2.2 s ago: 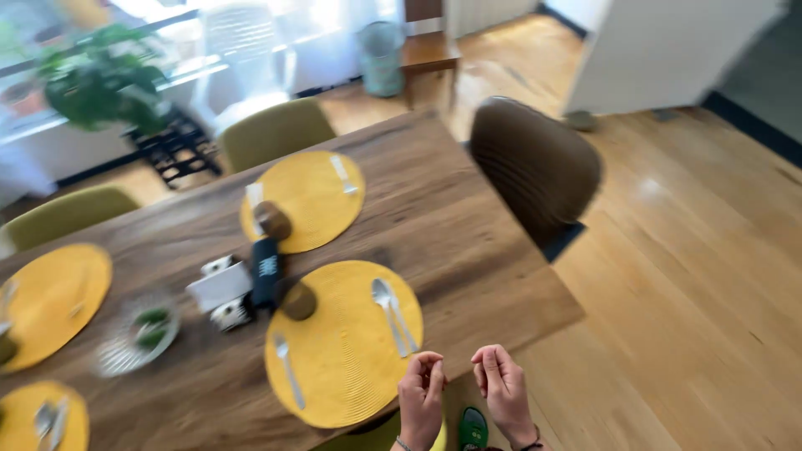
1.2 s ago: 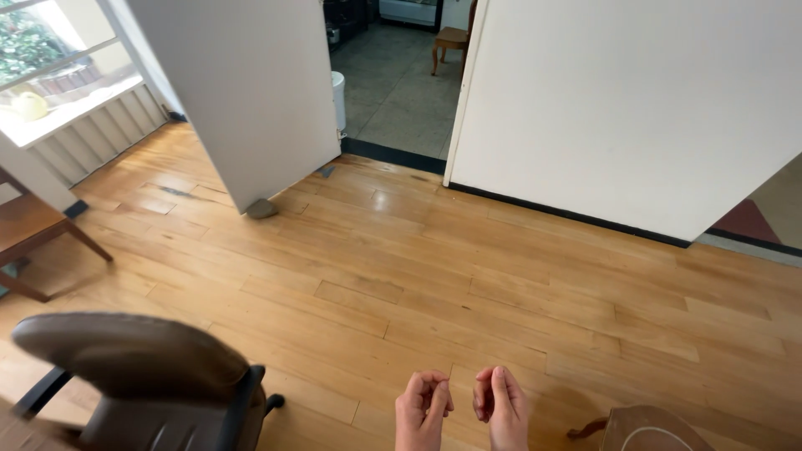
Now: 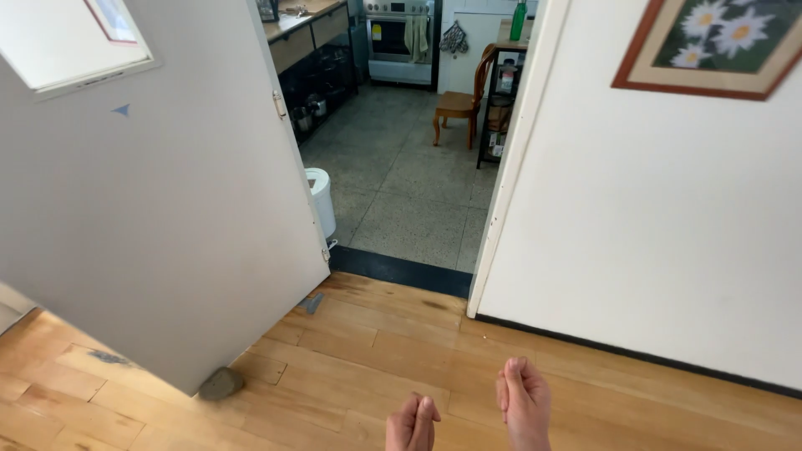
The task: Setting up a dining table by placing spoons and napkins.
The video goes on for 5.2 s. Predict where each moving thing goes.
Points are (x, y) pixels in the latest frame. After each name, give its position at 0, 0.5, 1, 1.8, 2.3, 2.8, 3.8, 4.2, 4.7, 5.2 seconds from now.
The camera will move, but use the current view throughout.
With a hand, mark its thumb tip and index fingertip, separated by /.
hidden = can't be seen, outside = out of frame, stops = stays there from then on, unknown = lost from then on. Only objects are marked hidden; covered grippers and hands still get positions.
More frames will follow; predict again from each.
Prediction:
left hand: (427, 398)/(434, 416) (400, 239)/(398, 263) (408, 156)/(401, 172) (405, 82)/(404, 92) (401, 47)/(401, 54) (414, 26)/(415, 29) outside/(427, 1) outside outside outside
right hand: (514, 357)/(502, 375) (459, 219)/(447, 233) (438, 132)/(427, 142) (430, 64)/(424, 72) (429, 26)/(425, 28) (434, 3)/(431, 8) outside outside outside outside

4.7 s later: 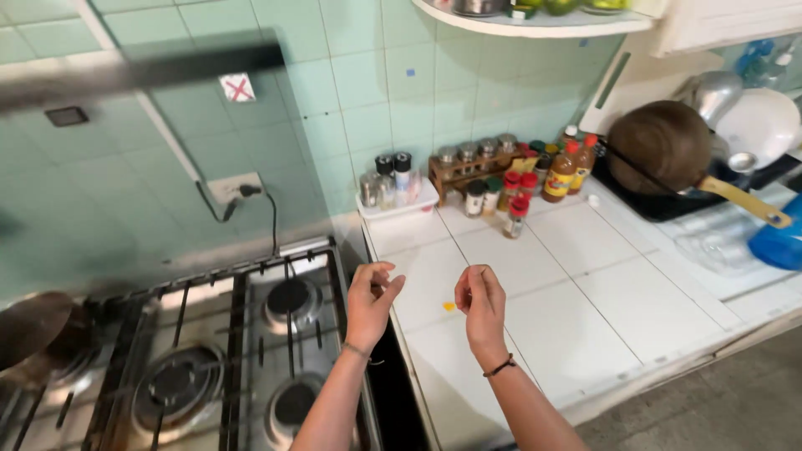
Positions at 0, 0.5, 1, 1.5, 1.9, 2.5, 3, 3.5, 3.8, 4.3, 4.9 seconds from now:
metal shaker with perforated lid: (370, 190) (368, 196) (366, 199) (346, 220) (399, 304) outside (518, 443) (639, 235) (625, 208) (599, 207) (604, 205)
amber bottle with red cap and yellow label: (560, 173) (560, 173) (560, 173) (560, 173) (560, 173) (560, 173) (560, 173) (560, 173) (560, 173) (561, 173) (572, 183)
left hand: (401, 279)/(393, 273) (377, 209)/(357, 193) (379, 211)/(357, 188) (360, 230)/(335, 217) (423, 317)/(378, 296) outside outside/(488, 434) (646, 258)/(620, 240) (632, 227)/(607, 214) (605, 224)/(581, 214) (610, 223)/(586, 214)
right hand: (476, 267)/(465, 286) (389, 221)/(402, 206) (383, 220)/(396, 206) (369, 244)/(380, 218) (416, 335)/(408, 293) outside (540, 409)/(512, 357) (673, 242)/(676, 214) (658, 218)/(662, 194) (561, 173)/(570, 150) (571, 187)/(582, 162)

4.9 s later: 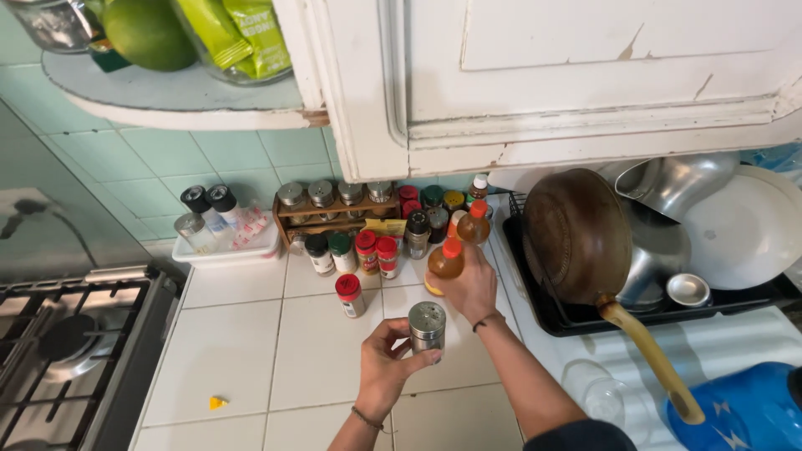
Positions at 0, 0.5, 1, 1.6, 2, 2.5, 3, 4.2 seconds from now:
metal shaker with perforated lid: (427, 330) (289, 410) outside hidden hidden hidden hidden hidden
amber bottle with red cap and yellow label: (445, 266) (347, 372) outside hidden hidden hidden hidden hidden
left hand: (436, 354)/(418, 327) (310, 439)/(278, 409) outside unknown
right hand: (429, 276)/(456, 242) (336, 403)/(350, 335) outside unknown

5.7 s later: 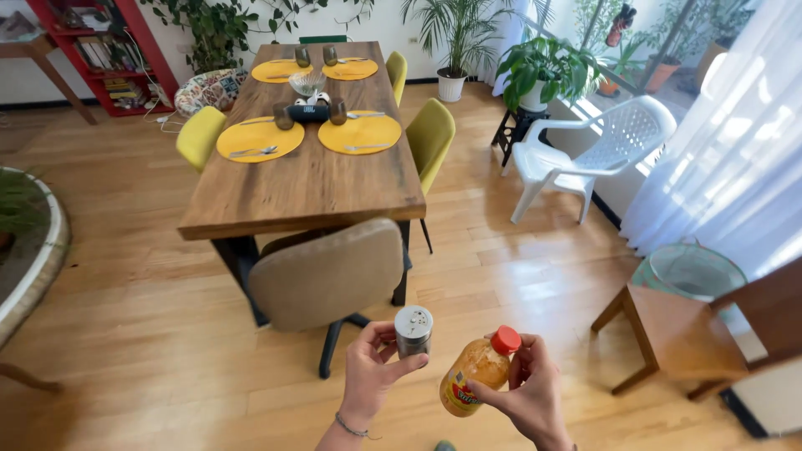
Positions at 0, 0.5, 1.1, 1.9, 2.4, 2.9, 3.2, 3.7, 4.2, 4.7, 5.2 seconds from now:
metal shaker with perforated lid: (414, 332) (451, 170) (447, 88) (408, 66) (364, 63) (327, 87) (320, 96) (315, 92) (311, 102) (298, 94) (298, 94)
amber bottle with red cap and yellow label: (477, 372) (507, 183) (488, 83) (441, 48) (383, 42) (330, 67) (320, 77) (320, 78) (320, 82) (315, 92) (310, 92)
stack of white paper napkins: (313, 99) (313, 99) (313, 99) (313, 99) (313, 99) (313, 99) (313, 99) (313, 99) (313, 99) (313, 99) (291, 101)
left hand: (424, 363)/(405, 331) (461, 182)/(446, 171) (456, 93)/(444, 89) (418, 65)/(407, 66) (372, 62)/(359, 62) (333, 86)/(323, 88) (325, 96)/(316, 98) (318, 94)/(310, 95) (317, 107)/(306, 105) (309, 99)/(305, 99) (296, 107)/(289, 102)
right hand: (474, 384)/(501, 346) (503, 199)/(519, 179) (486, 97)/(492, 83) (442, 56)/(440, 47) (384, 49)/(381, 40) (334, 74)/(328, 67) (324, 84)/(319, 78) (324, 87)/(318, 80) (331, 91)/(320, 84) (326, 99)/(318, 96) (321, 102)/(313, 99)

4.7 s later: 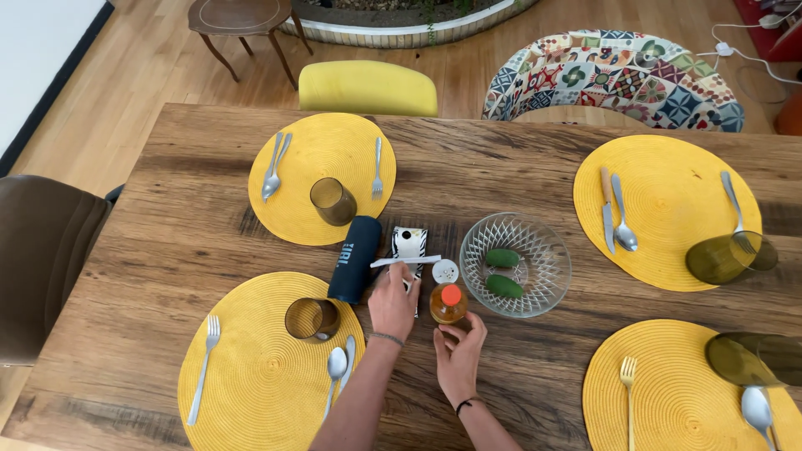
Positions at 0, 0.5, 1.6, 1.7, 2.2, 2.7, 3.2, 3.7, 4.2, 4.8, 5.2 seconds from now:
stack of white paper napkins: (406, 261) (413, 241) (409, 320) (445, 372) outside outside outside outside outside outside outside
left hand: (417, 284)/(403, 274) (401, 252)/(402, 234) (390, 323)/(394, 315) (425, 378)/(425, 357) outside outside outside outside outside outside outside
right hand: (437, 331)/(462, 310) (435, 315)/(461, 299) (467, 361)/(459, 347) (499, 376)/(469, 354) outside/(581, 437) outside outside outside outside outside outside

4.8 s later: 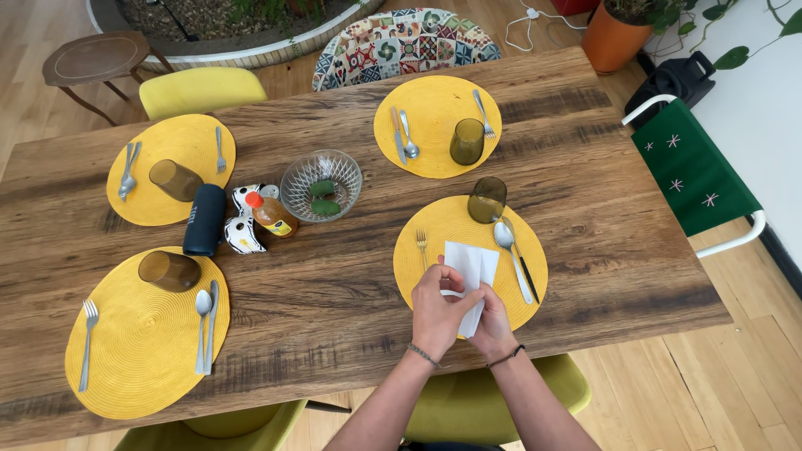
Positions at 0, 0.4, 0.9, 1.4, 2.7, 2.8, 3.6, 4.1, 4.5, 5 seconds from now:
stack of white paper napkins: (469, 283) (468, 282) (473, 272) (468, 287) (446, 269) (461, 270) (494, 285) (496, 291) (501, 290) (463, 307)
single white paper napkin: hidden hidden hidden hidden hidden hidden hidden hidden (436, 232) (405, 237)
left hand: (479, 293)/(459, 282) (475, 292)/(457, 280) (474, 289)/(456, 274) (438, 272)/(427, 256) (451, 259)/(442, 243) (455, 254)/(446, 239) (506, 311)/(497, 279) (469, 290)/(462, 263) (429, 227)/(431, 217) (398, 238)/(394, 227)
right hand: (477, 279)/(451, 271) (476, 282)/(452, 274) (473, 279)/(452, 270) (505, 272)/(474, 264) (549, 296)/(519, 279) (561, 301)/(508, 280) (517, 277)/(489, 273) (509, 271)/(484, 267) (518, 268)/(489, 261) (455, 269)/(451, 284)

